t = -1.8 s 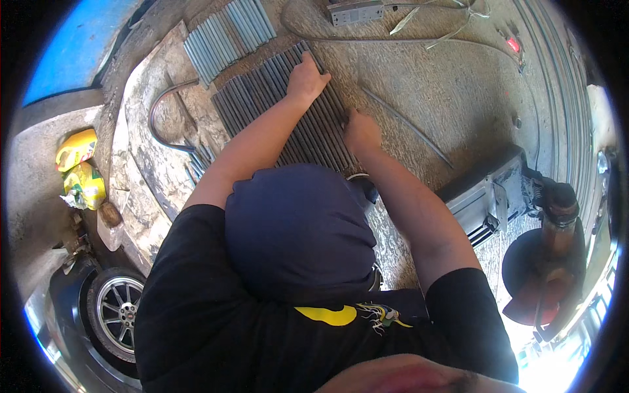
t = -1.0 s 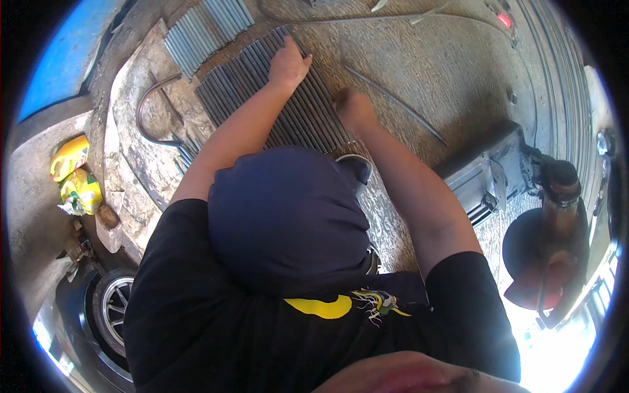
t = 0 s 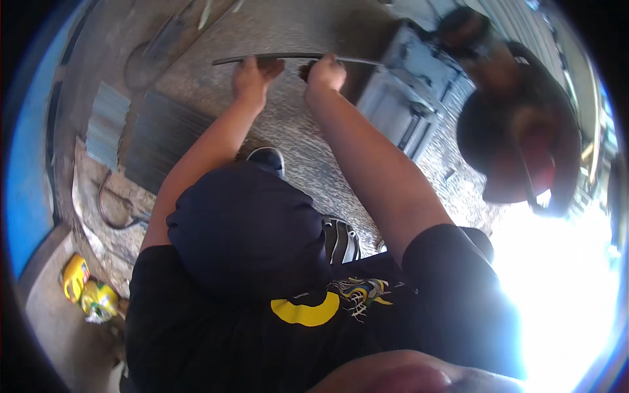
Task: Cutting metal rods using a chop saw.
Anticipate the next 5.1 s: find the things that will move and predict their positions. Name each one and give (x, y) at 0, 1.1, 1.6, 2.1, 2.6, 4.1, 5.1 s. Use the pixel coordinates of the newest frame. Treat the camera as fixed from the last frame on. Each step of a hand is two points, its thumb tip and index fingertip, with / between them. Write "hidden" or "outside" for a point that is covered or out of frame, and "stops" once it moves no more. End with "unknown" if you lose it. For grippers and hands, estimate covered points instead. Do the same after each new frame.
short metal rod: (298, 56) (408, 66) (376, 62) (386, 76) (380, 71) hidden (377, 74)
left hand: (253, 56)/(265, 57) (406, 22)/(381, 27) (333, 24)/(334, 33) (349, 45)/(346, 48) (343, 46)/(346, 46) (352, 55)/(348, 61) (336, 61)/(335, 73)
right hand: (330, 53)/(324, 59) (414, 76)/(400, 70) (393, 96)/(382, 93) (397, 123)/(388, 120) (422, 141)/(417, 140) (440, 113)/(438, 116) (459, 138)/(460, 136)

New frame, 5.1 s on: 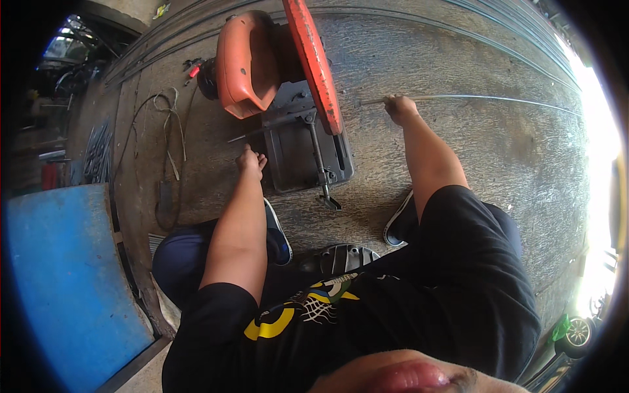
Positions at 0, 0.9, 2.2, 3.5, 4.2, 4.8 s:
long metal rod: (477, 96) (452, 93) (449, 96) stops
left hand: (246, 144)/(255, 150) (261, 145)/(266, 149) (257, 157)/(265, 159) (265, 157)/(267, 164) (257, 136)/(258, 137) (254, 133)/(255, 137)
right hand: (390, 95)/(390, 94) (344, 101)/(346, 106) (363, 110)/(363, 115) (408, 90)/(410, 94) (389, 99)/(382, 100) (386, 94)/(379, 94)

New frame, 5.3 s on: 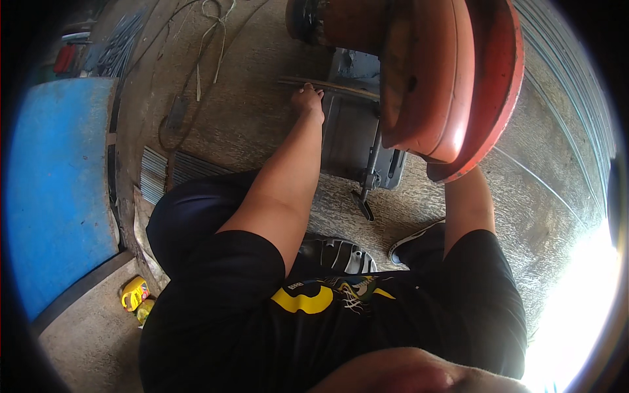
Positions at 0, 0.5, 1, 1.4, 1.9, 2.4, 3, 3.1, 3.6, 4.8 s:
long metal rod: (507, 156) (508, 157) (506, 154) (503, 153) (498, 149) stops
right hand: (459, 115)/(451, 110) (461, 117)/(453, 112) (462, 122)/(453, 116) stops

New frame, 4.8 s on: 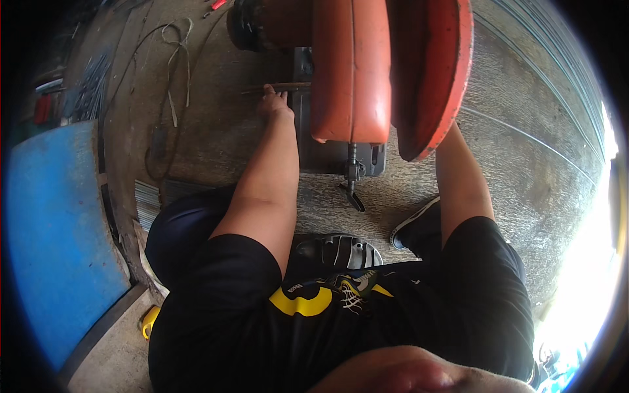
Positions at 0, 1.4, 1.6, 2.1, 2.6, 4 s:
long metal rod: (480, 114) (506, 137) stops
red chop saw: (362, 69) (352, 96) (350, 94) (351, 104) (354, 127) (351, 102)
left hand: (266, 86)/(269, 92) (270, 82)/(274, 81) (269, 82)/(272, 81) (281, 83)/(272, 81) (288, 97)/(286, 83) (282, 108)/(285, 91)
right hand: (437, 91)/(431, 92) (411, 104)/(431, 54) (410, 106)/(431, 57) (397, 125)/(390, 103) (404, 120)/(396, 101) (391, 117)/(396, 99)

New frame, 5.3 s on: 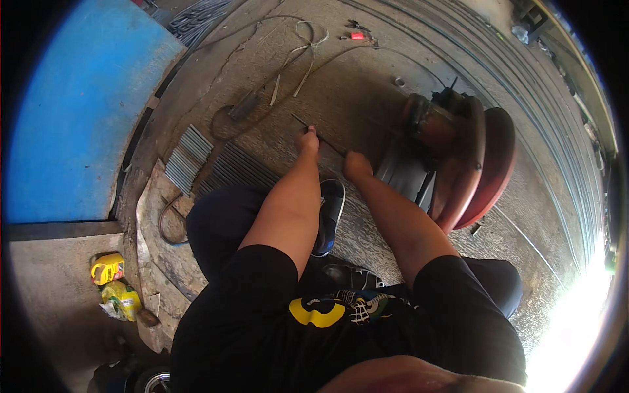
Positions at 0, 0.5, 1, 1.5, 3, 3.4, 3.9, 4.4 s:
left hand: (311, 126)/(311, 129) (323, 140)/(317, 137) (336, 138)/(330, 137) (394, 207)/(394, 217) (389, 175)/(390, 188) (393, 187)/(395, 195) (394, 216)/(394, 207) (404, 223)/(398, 217)
right hand: (349, 162)/(348, 160) (332, 156)/(334, 148) (342, 152)/(344, 150) (395, 229)/(393, 217) (411, 250)/(412, 245) (416, 224)/(414, 218) (409, 224)/(410, 221) (396, 220)/(401, 224)

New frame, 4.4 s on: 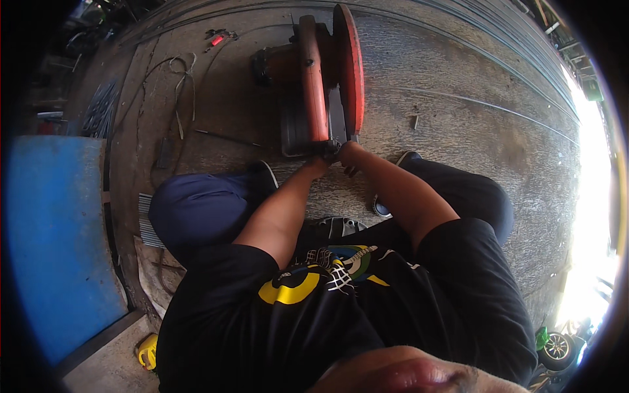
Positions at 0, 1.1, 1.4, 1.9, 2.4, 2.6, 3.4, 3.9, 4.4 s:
red chop saw: (314, 84) (314, 84) (314, 84) (314, 84) (314, 84) (314, 84) (317, 80) (314, 64) (314, 66)
left hand: (338, 158)/(333, 157) (339, 160)/(327, 158) (339, 160)/(332, 155) (336, 161)/(328, 155) (337, 163)/(323, 158) (337, 163)/(319, 156) (311, 69)/(320, 81) (330, 47)/(329, 50) (331, 14)/(328, 14)
right hand: (327, 160)/(338, 160) (334, 172)/(337, 162) (337, 176)/(337, 167) (337, 162)/(342, 161) (336, 166)/(343, 168) (335, 168)/(341, 169) (373, 60)/(371, 62) (344, 25)/(355, 23) (341, 11)/(347, 14)

